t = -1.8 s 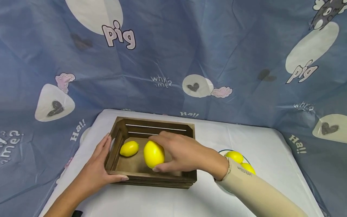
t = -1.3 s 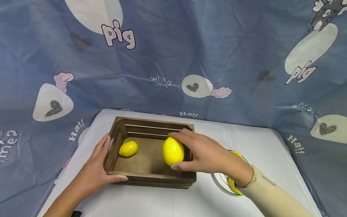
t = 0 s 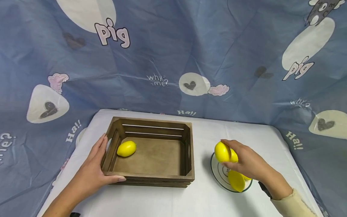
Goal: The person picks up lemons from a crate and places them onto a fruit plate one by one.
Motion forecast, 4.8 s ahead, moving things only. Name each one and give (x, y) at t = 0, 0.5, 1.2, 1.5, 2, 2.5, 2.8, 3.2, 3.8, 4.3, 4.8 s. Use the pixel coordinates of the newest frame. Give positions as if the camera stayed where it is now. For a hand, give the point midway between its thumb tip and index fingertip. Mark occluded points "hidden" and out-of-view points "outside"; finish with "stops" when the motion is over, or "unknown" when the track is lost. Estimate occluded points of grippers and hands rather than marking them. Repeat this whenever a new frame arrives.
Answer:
yellow lemon: (223, 153) (222, 159) (220, 160) (219, 160) (218, 161) stops
right hand: (218, 152) (218, 159) (216, 161) (216, 160) (215, 159) (211, 159) (208, 155) (202, 149) (177, 142) (145, 146) (124, 152)

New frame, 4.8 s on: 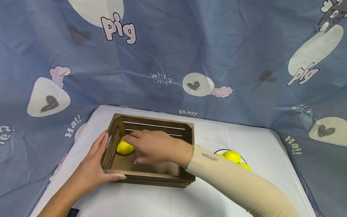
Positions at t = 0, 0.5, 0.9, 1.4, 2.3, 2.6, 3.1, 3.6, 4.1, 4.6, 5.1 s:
yellow lemon: (126, 147) (126, 147) (124, 149) (128, 152) (129, 155) (129, 155) (126, 155) (123, 154) (127, 153) (157, 151) (200, 157)
right hand: (125, 151) (120, 154) (117, 156) (124, 153) (126, 156) (126, 157) (123, 157) (121, 156) (125, 153) (152, 154) (192, 160)

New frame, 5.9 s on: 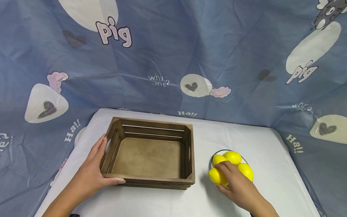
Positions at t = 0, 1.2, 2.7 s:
right hand: (211, 177) (215, 176) (218, 175)

